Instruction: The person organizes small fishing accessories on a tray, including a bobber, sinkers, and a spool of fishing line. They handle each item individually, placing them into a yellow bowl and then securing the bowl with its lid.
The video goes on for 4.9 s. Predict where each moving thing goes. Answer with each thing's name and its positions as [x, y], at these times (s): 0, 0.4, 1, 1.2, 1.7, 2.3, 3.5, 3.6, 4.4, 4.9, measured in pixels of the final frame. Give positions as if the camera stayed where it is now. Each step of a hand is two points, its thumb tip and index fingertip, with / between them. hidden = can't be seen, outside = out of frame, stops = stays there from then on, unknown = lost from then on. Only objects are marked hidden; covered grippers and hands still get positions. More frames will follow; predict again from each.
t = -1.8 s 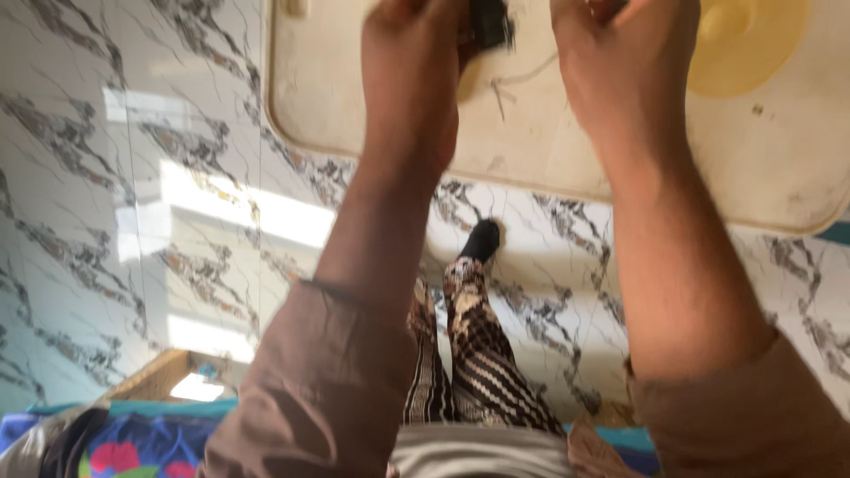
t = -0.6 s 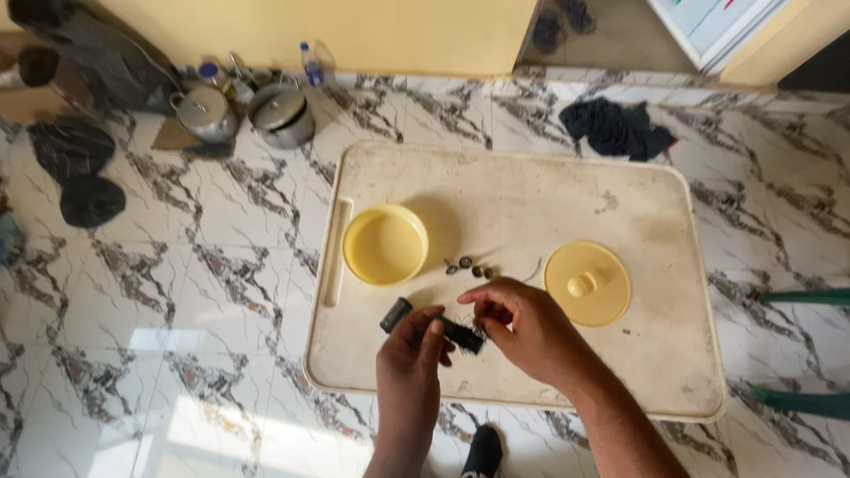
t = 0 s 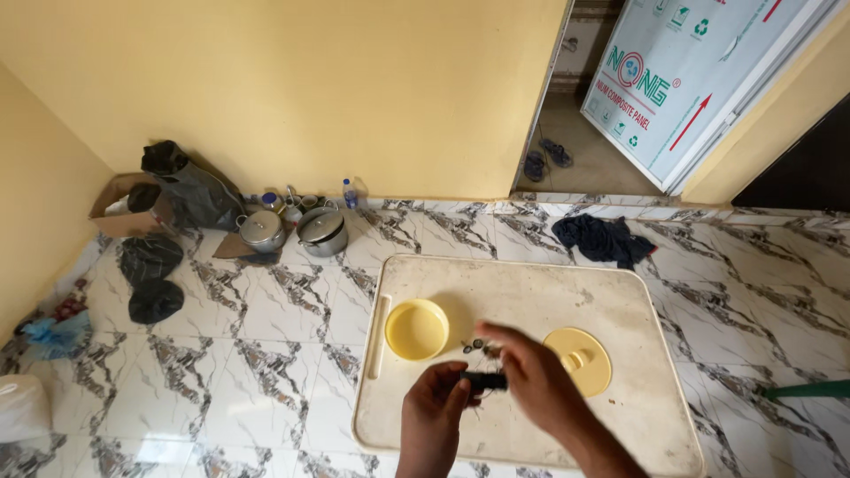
blue-grey spool with black thread: [483, 381] [479, 357] [482, 291] [496, 306] [524, 363] [478, 321] [502, 333] [502, 332] [505, 325] [503, 332]
left hand: [465, 379]/[465, 366] [466, 378]/[456, 362] [472, 308]/[462, 293] [483, 316]/[483, 297] [506, 363]/[518, 350] [475, 326]/[474, 314] [494, 348]/[492, 327] [497, 348]/[494, 328] [503, 339]/[493, 316] [503, 342]/[501, 321]
right hand: [503, 350]/[480, 327] [475, 384]/[472, 332] [479, 376]/[473, 357] [496, 366]/[495, 357] [551, 306]/[561, 307] [492, 364]/[495, 365] [529, 342]/[513, 317] [516, 345]/[506, 317] [526, 349]/[520, 335] [535, 330]/[538, 319]

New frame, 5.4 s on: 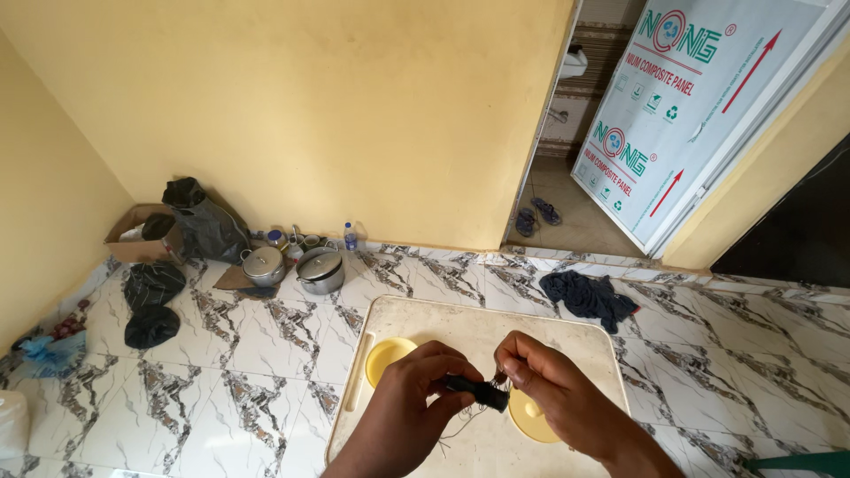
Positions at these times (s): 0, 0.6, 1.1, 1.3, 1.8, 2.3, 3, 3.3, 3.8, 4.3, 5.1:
blue-grey spool with black thread: [477, 392] [474, 384] [453, 349] [462, 345] [466, 373] [445, 351] [443, 350] [433, 341] [433, 348] [450, 353] [431, 366]
left hand: [470, 400]/[477, 384] [468, 393]/[471, 373] [449, 355]/[448, 342] [456, 357]/[452, 341] [455, 383]/[462, 368] [443, 360]/[441, 344] [444, 362]/[443, 343] [449, 355]/[438, 337] [430, 347]/[423, 338] [429, 346]/[428, 335] [441, 377]/[433, 367]
right hand: [505, 361]/[509, 378] [519, 352]/[508, 342] [485, 385]/[472, 343] [462, 366]/[451, 361] [493, 355]/[494, 360] [456, 388]/[453, 386] [457, 335]/[460, 350] [451, 327]/[457, 323] [442, 363]/[435, 339] [447, 367]/[440, 349] [455, 365]/[451, 365]

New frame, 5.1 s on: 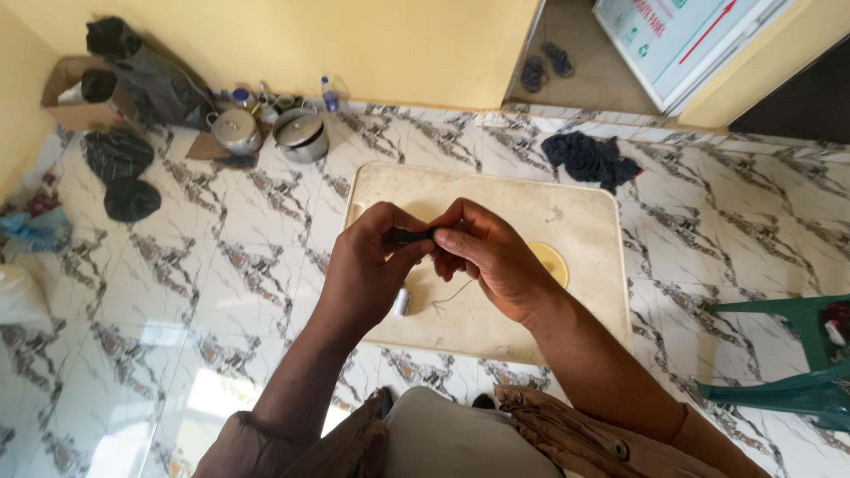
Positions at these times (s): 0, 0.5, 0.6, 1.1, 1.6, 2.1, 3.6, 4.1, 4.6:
blue-grey spool with black thread: [416, 235] [427, 241] [429, 249] [428, 258] [427, 266] [427, 274] [459, 288] [450, 294] [439, 287]
left hand: [427, 246]/[418, 236] [423, 232]/[425, 238] [424, 240]/[427, 249] [413, 252]/[413, 255] [399, 258]/[412, 257] [434, 274]/[425, 280] [397, 300]/[386, 303] [400, 318]/[390, 298] [404, 316]/[395, 304]
right hand: [442, 233]/[439, 234] [428, 248]/[430, 243] [429, 252]/[433, 249] [423, 256]/[428, 254] [427, 255]/[428, 253] [438, 262]/[427, 268] [441, 285]/[450, 282] [445, 277]/[445, 287] [435, 282]/[435, 282]

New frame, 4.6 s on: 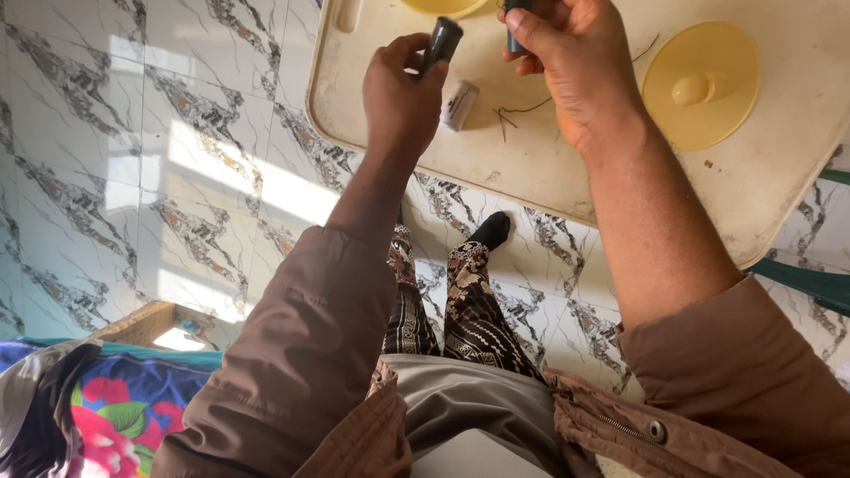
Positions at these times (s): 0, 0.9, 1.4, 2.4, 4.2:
blue-grey spool with black thread: [515, 25] [499, 9] [502, 28] outside hidden
black thread spool: [441, 46] [460, 46] [456, 24] outside outside
left hand: [440, 64]/[428, 40] [435, 44]/[462, 20] [435, 18]/[432, 11] outside outside
right hand: [512, 12]/[512, 12] [486, 18]/outside [464, 27]/[475, 2] outside unknown

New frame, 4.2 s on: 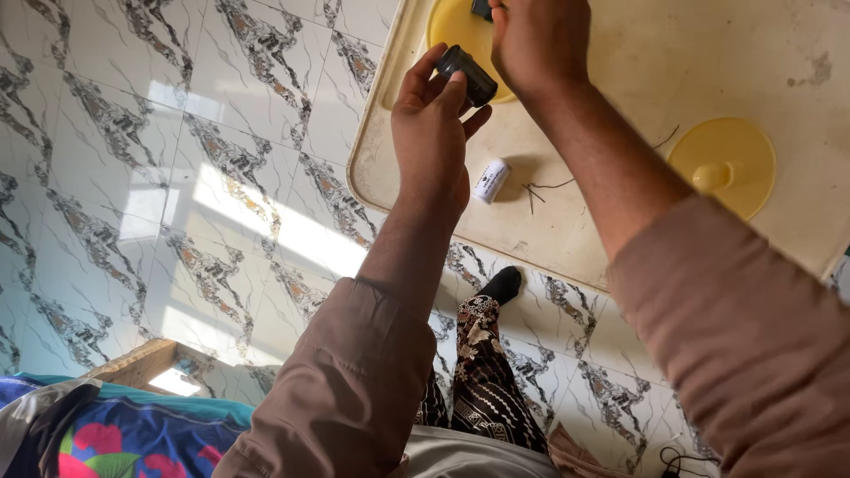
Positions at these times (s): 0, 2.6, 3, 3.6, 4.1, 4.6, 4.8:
black thread spool: [467, 76] hidden hidden [485, 62] stops
white thread spool: [491, 179] [491, 179] [491, 179] [492, 176] [500, 93] [522, 89] [516, 89]
left hand: [456, 79]/[444, 49] [482, 114]/[485, 124] [479, 114]/[481, 124] [492, 197]/[508, 163] [491, 100]/[493, 65] [492, 90]/[497, 61] [491, 99]/[476, 64]

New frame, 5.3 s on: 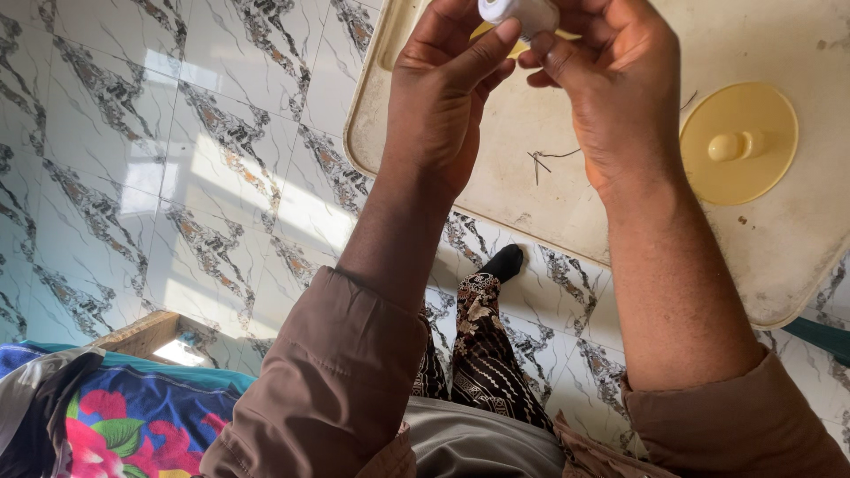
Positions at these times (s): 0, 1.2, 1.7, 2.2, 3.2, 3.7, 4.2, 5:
white thread spool: [521, 12] hidden hidden outside hidden hidden hidden hidden
small round metal button: hidden hidden hidden hidden [622, 103] hidden hidden [589, 92]
left hand: [506, 33]/outside [492, 56]/outside [497, 65]/outside [485, 54]/outside [472, 32]/[468, 9] [521, 73]/[519, 67] [565, 99]/[561, 89] [568, 73]/[567, 89]
right hand: [537, 30]/outside [541, 6]/outside outside [504, 16]/outside outside/[496, 8] [568, 70]/[580, 65] unknown

